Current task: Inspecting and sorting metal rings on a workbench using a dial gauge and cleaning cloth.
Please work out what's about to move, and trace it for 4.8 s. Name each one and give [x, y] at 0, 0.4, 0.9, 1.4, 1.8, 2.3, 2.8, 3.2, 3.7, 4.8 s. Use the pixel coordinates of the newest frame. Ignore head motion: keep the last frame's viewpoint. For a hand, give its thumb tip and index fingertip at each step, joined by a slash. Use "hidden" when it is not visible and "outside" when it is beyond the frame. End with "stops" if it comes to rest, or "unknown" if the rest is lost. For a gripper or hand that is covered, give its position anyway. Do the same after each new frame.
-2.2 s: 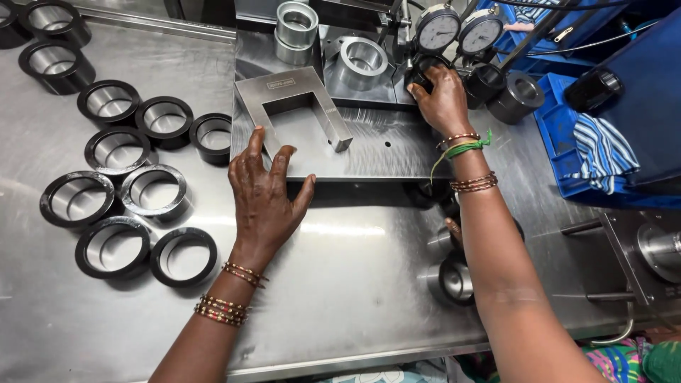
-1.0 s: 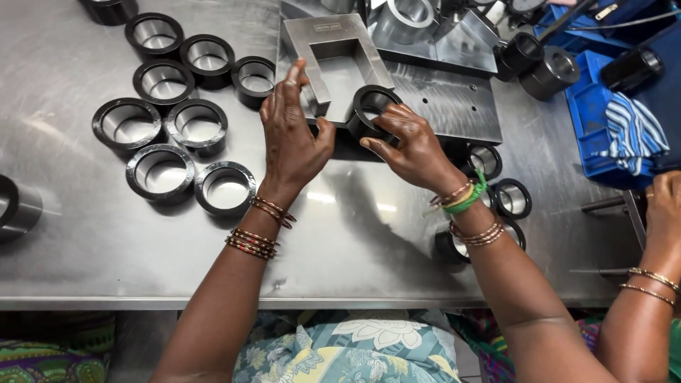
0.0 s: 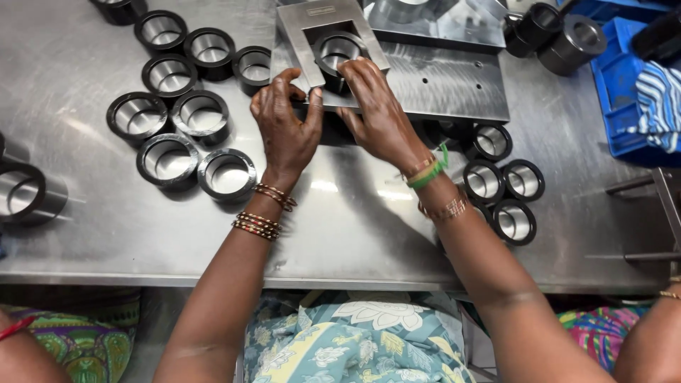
black metal ring with shiny rim: [340, 55] [341, 55] [351, 110] [280, 160] [239, 149] [241, 138] [244, 135] [240, 135] [244, 141] [244, 141]
black metal ring: [466, 220] [466, 220] [472, 224] [478, 224] [450, 201] [477, 25] outside outside [382, 85] [339, 54]
left hand: [319, 92]/[301, 70] [357, 89]/[339, 70] [384, 123]/[358, 123] [315, 176]/[292, 174] [274, 165]/[246, 163] [278, 147]/[249, 156] [277, 148]/[254, 151] [273, 148]/[252, 148] [270, 154]/[251, 149] [274, 157]/[255, 153]
right hand: [339, 110]/[345, 72] [446, 237]/[466, 218] [445, 240]/[460, 228] [448, 240]/[462, 229] [442, 218]/[447, 206] [455, 41]/[475, 24] [455, 10]/outside [450, 8]/outside [370, 121]/[383, 101] [328, 91]/[334, 71]

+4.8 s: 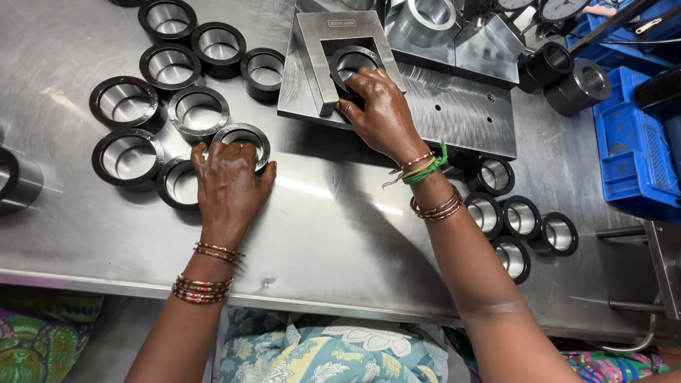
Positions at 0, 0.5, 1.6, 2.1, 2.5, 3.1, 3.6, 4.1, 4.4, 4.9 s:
black metal ring: [355, 70] [366, 116] [245, 101] [247, 93] stops
black metal ring: [458, 160] [458, 160] [458, 160] [458, 160] [460, 145] [399, 203] [495, 78] [499, 44] [501, 39] [480, 46]
right hand: [339, 106]/[347, 86] [347, 148]/[359, 131] [278, 147]/[239, 107] [355, 186]/[360, 154] [437, 153]/[451, 151] [380, 231]/[382, 221] [465, 102]/[485, 83] [476, 57]/[497, 41] [478, 48]/[490, 34] [458, 62]/[478, 48]

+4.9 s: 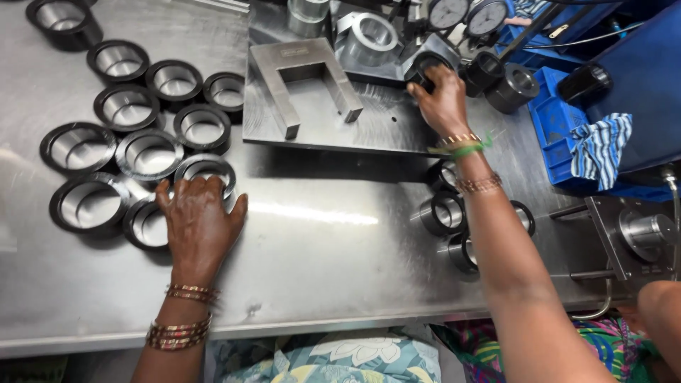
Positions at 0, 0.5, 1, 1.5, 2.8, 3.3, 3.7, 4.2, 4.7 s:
black metal ring: [428, 70] [341, 135] [323, 96] [323, 99] [335, 242] [227, 264] [206, 261] [203, 250] [201, 250]
black metal ring: [465, 252] [465, 252] [465, 252] [465, 252] [481, 253] [429, 238] [451, 94] [446, 54] [438, 54]
left hand: [243, 201]/[219, 193] [247, 202]/[223, 189] [250, 200]/[227, 187] [258, 183]/[242, 184] [361, 260]/[338, 259] [273, 270]/[245, 278] [248, 269]/[221, 273] [240, 257]/[219, 271] [238, 257]/[217, 272]
right hand: [410, 86]/[426, 71] [333, 169]/[338, 150] [311, 134]/[316, 107] [435, 221]/[452, 187] [452, 263]/[468, 256] [426, 261]/[426, 244] [432, 111]/[449, 102] [426, 62]/[443, 51] [414, 64]/[430, 53]

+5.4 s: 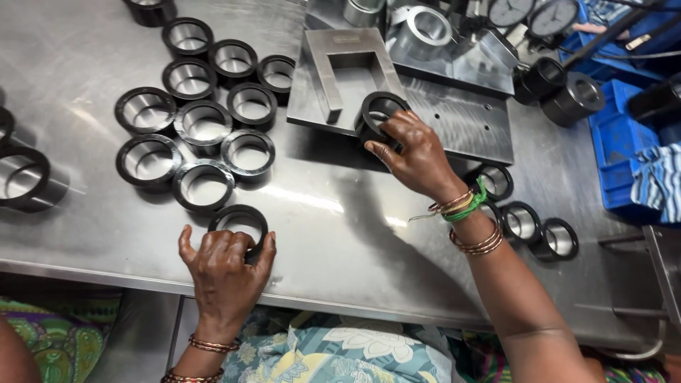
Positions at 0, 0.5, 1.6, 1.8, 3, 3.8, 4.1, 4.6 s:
black metal ring: [238, 230] [226, 250] stops
black metal ring: [383, 117] [353, 92] [367, 194] [344, 211] [283, 193] [274, 202] [270, 204] [269, 205]
black metal ring: [486, 217] [486, 217] [479, 207] [487, 206] [491, 58] [475, 60] [422, 135] [358, 107]
left hand: [271, 239]/[252, 250] [286, 235]/[268, 244] [383, 199]/[358, 209] [362, 218]/[339, 224] [302, 222]/[288, 214] [301, 222]/[284, 216] stops
right hand: [365, 147]/[376, 131] [340, 127]/[348, 108] [447, 219]/[468, 207] [455, 220]/[473, 210] [466, 72]/[486, 56] [451, 74]/[471, 61] [405, 156]/[419, 136] [343, 139]/[351, 125]

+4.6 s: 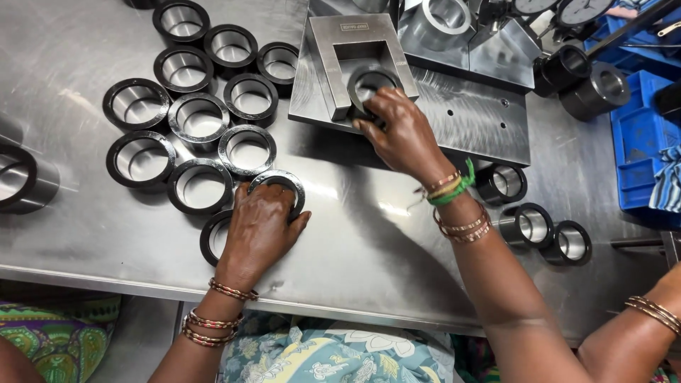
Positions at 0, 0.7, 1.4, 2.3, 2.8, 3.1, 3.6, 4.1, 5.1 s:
black metal ring: [276, 195] [278, 204] [305, 214] stops
black metal ring: [373, 93] [362, 80] [361, 86] [294, 126] [300, 124] [301, 118] [298, 115] [296, 118] [301, 123]
black metal ring: [504, 182] [504, 182] [466, 215] [463, 220] [533, 74] [518, 52] [511, 24] [465, 106] [376, 80]
left hand: [306, 216]/[289, 207] [309, 221]/[286, 219] [401, 113]/[374, 107] [299, 156]/[308, 154] [327, 159]/[313, 151] [332, 161]/[314, 149] [330, 162]/[311, 146] stops
right hand: [355, 126]/[364, 111] [364, 166]/[379, 115] [436, 229]/[451, 213] [440, 236]/[452, 223] [505, 96]/[532, 82] [492, 69]/[515, 54] [488, 36]/[502, 23] [444, 127]/[458, 112] [359, 115]/[369, 95]

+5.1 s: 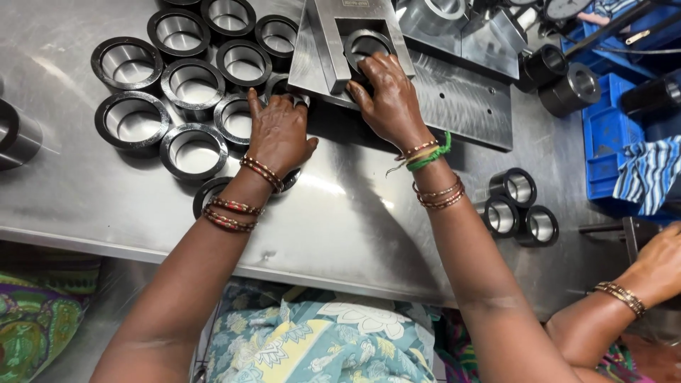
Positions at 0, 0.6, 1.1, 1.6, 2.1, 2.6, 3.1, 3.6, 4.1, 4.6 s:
black metal ring: [287, 94] [286, 98] [294, 105] [291, 109] [296, 100] [301, 95] [299, 90] [298, 85] [294, 90] [293, 94]
black metal ring: [368, 53] [357, 163] [328, 148] stops
black metal ring: [500, 216] [500, 216] [500, 216] [493, 211] [512, 131] [508, 45] [507, 28] [428, 101] [383, 54] [384, 104]
left hand: [315, 142]/[299, 117] [334, 123]/[293, 118] [310, 147]/[299, 124] [309, 150]/[296, 128] [310, 147]/[303, 117] [312, 144]/[308, 111] [312, 141]/[307, 114] [308, 136]/[307, 112] [306, 142]/[305, 114] [306, 142]/[304, 117]
right hand: [349, 87]/[360, 68] [347, 192]/[356, 183] [447, 184]/[460, 164] [468, 221]/[484, 214] [499, 151]/[512, 142] [487, 56]/[509, 41] [489, 35]/[511, 24] [412, 133]/[424, 112] [362, 93]/[376, 75] [368, 138]/[378, 122]

